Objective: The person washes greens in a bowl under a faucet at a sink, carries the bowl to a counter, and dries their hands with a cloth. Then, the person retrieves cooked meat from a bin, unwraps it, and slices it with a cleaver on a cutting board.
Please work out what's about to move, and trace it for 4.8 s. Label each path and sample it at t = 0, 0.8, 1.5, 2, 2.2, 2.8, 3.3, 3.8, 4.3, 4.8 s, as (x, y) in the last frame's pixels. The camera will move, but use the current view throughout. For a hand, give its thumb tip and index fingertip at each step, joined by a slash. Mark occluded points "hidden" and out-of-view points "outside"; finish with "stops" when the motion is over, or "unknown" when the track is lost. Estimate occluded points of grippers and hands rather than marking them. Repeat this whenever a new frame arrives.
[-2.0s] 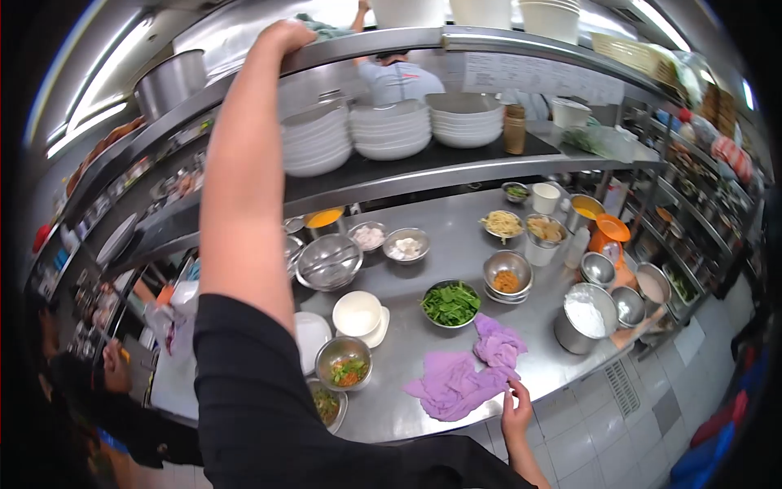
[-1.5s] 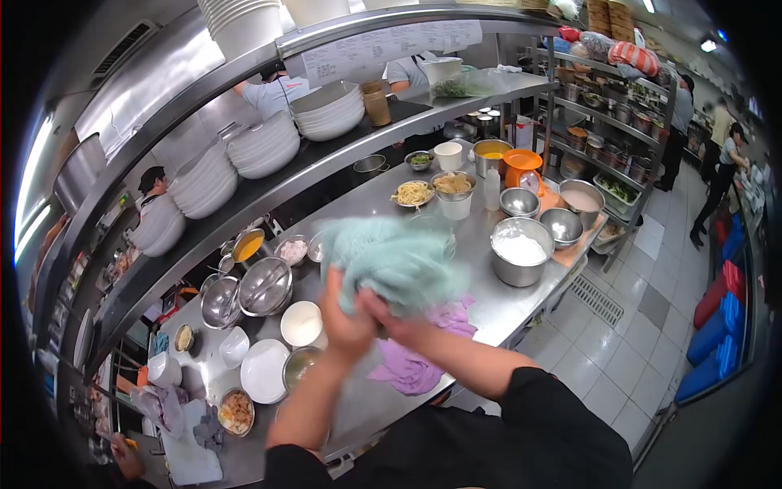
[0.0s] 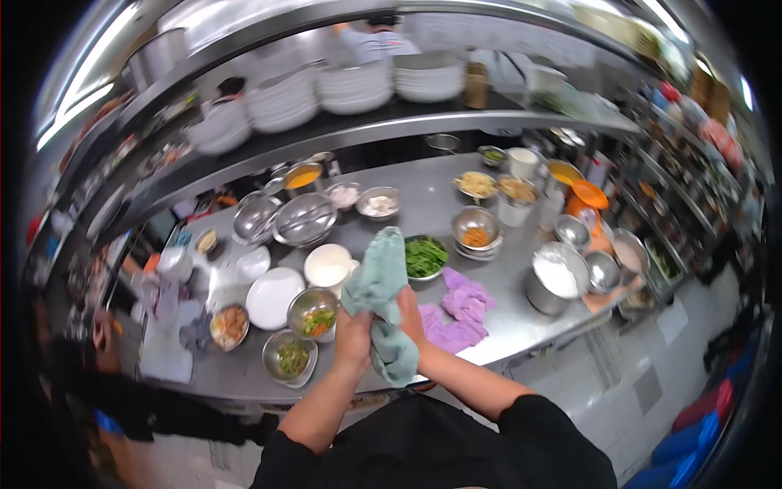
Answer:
green cloth: (382, 300) (280, 6) hidden hidden hidden hidden hidden hidden hidden hidden
left hand: (363, 296)/(368, 283) (324, 445)/(330, 444) outside outside outside outside (124, 482)/(129, 483) (102, 458)/(106, 459) (93, 430)/(95, 432) (98, 448)/(101, 451)
right hand: (365, 317)/(377, 280) outside (277, 478)/(281, 479) outside outside (143, 482)/(147, 485) (119, 476)/(123, 477) (104, 454)/(107, 455) (92, 427)/(96, 429) unknown

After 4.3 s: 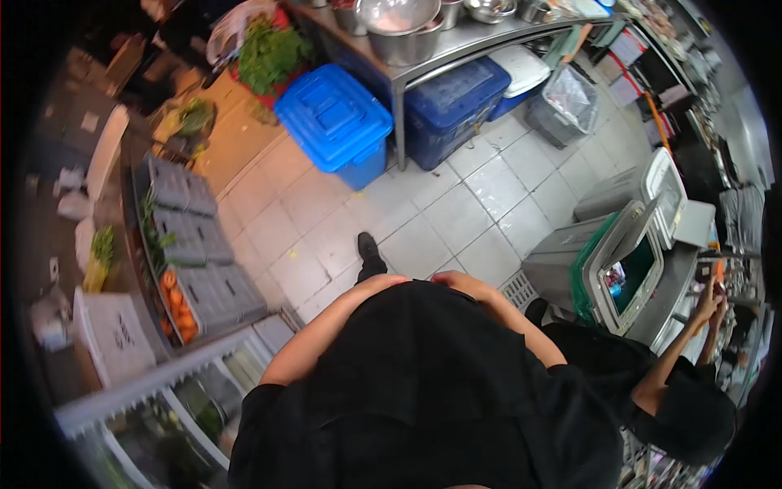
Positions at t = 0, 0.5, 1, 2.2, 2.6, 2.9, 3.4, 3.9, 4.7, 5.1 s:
black waist bag with strap: hidden (501, 257) (475, 63) hidden hidden outside hidden hidden hidden hidden
left hand: (407, 281)/(411, 287) (288, 236)/(291, 241) (294, 240)/(292, 236) unknown
right hand: (433, 288)/(430, 285) (588, 219)/(574, 205) unknown

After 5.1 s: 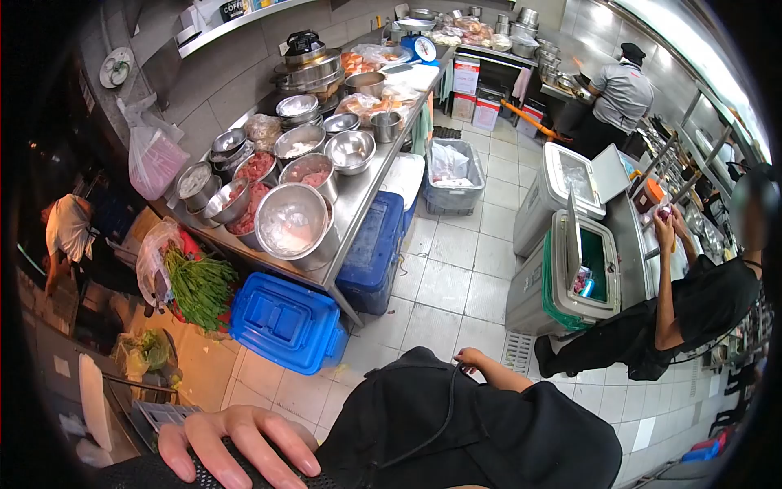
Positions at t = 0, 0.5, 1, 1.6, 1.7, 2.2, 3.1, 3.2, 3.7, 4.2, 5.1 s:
black waist bag with strap: (208, 474) (214, 471) (210, 460) (209, 459) (209, 459) (208, 459) (202, 462) (200, 461) (196, 458) (201, 462) (201, 424)
left hand: (173, 475)/(185, 480) (178, 464)/(194, 460) (174, 456)/(190, 462) unknown
right hand: (453, 354)/(456, 359) (457, 354)/(459, 359) (453, 355)/(456, 359) (452, 356)/(455, 360) (452, 356)/(455, 360) (451, 357)/(455, 360) (450, 356)/(454, 358) (451, 356)/(454, 358) (450, 357)/(455, 359) (450, 358)/(455, 361) (435, 314)/(434, 316)

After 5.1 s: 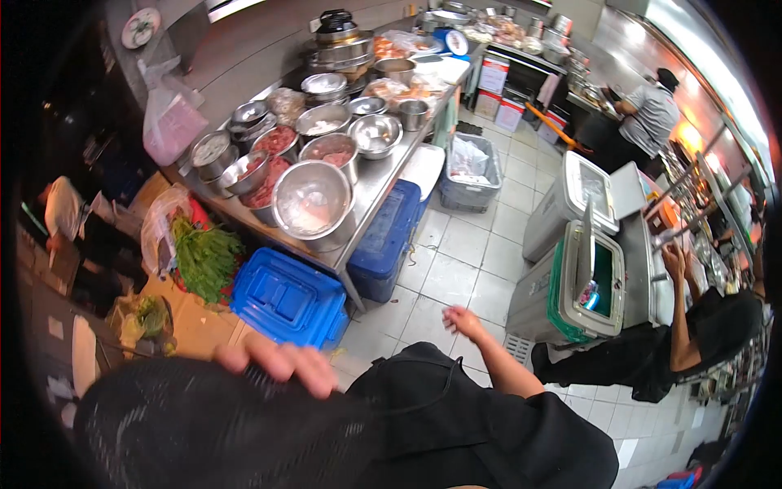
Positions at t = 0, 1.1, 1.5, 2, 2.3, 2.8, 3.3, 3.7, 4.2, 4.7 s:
black waist bag with strap: (214, 425) (396, 299) (471, 325) (467, 403) (495, 428) (493, 428) (490, 429) (466, 416) (451, 419) (451, 370)
left hand: (212, 377)/(240, 357) (386, 311)/(380, 279) (351, 357)/(346, 349) (333, 438)/(328, 436) (334, 442)/(330, 440) (334, 446)/(331, 444) (332, 453)/(331, 451) (320, 463)/(324, 463) (272, 434)/(284, 433) (314, 382)/(318, 382)
right hand: (445, 310)/(443, 311) (387, 252)/(376, 264) (536, 308)/(531, 319) (487, 407)/(486, 424) (492, 430)/(486, 446) (484, 442)/(477, 457) (485, 427)/(479, 442) (477, 422)/(470, 437) (485, 428)/(480, 443) (467, 365)/(464, 360)

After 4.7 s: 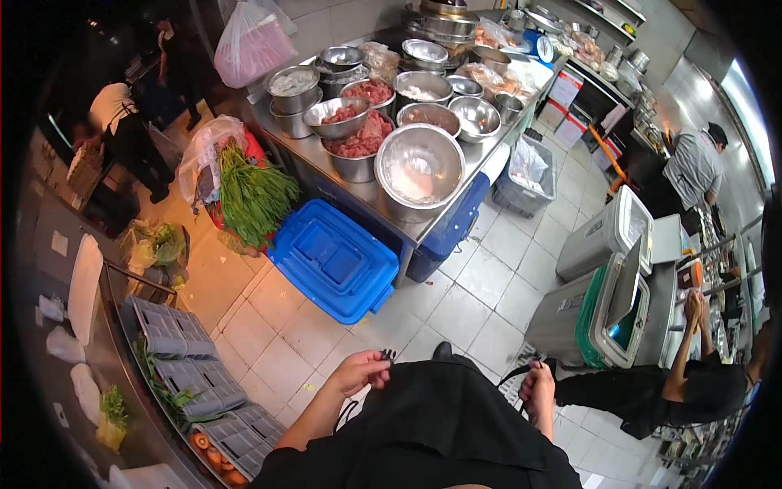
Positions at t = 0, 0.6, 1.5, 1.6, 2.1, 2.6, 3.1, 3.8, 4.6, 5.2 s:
black waist bag with strap: (528, 370) (488, 327) (456, 339) (455, 338) (453, 336) (491, 282) (518, 241) (501, 180) (509, 181) (514, 175)
left hand: (385, 363)/(387, 363) (365, 322)/(367, 329) (437, 337)/(443, 346) (435, 339)/(441, 349) (433, 341)/(440, 350) (482, 289)/(485, 299) (509, 246)/(512, 257) (497, 193)/(502, 200) (501, 190)/(506, 198) (508, 174)/(509, 183)
right hand: (534, 367)/(531, 362) (485, 337)/(482, 334) (456, 360)/(452, 357) (454, 361)/(451, 357) (446, 357)/(441, 349) (499, 300)/(488, 295) (524, 256)/(514, 253) (518, 184)/(505, 188) (522, 191)/(511, 193) (519, 181)/(511, 184)

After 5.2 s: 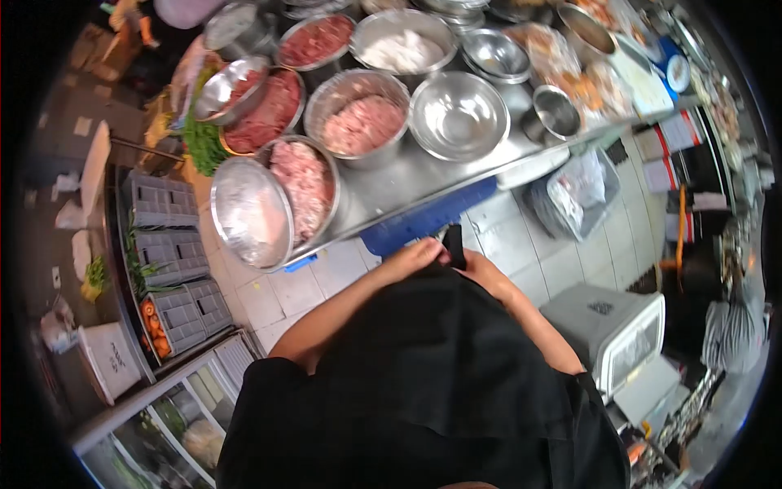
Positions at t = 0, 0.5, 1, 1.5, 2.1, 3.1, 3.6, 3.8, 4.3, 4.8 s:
left hand: (438, 244)/(444, 252) (442, 240)/(448, 244) (451, 251)/(452, 251) (444, 234)/(447, 235) (413, 258)/(413, 254) (438, 286)/(443, 286) (513, 237)/(518, 243) (525, 216)/(517, 233) (545, 203)/(538, 213) (534, 226)/(524, 222)
right hand: (445, 266)/(441, 257) (449, 269)/(453, 256) (446, 270)/(445, 257) (438, 264)/(435, 249) (437, 257)/(437, 251) (544, 277)/(539, 282) (561, 271)/(557, 276) (570, 252)/(566, 257) (587, 229)/(582, 235) (608, 249)/(604, 253)

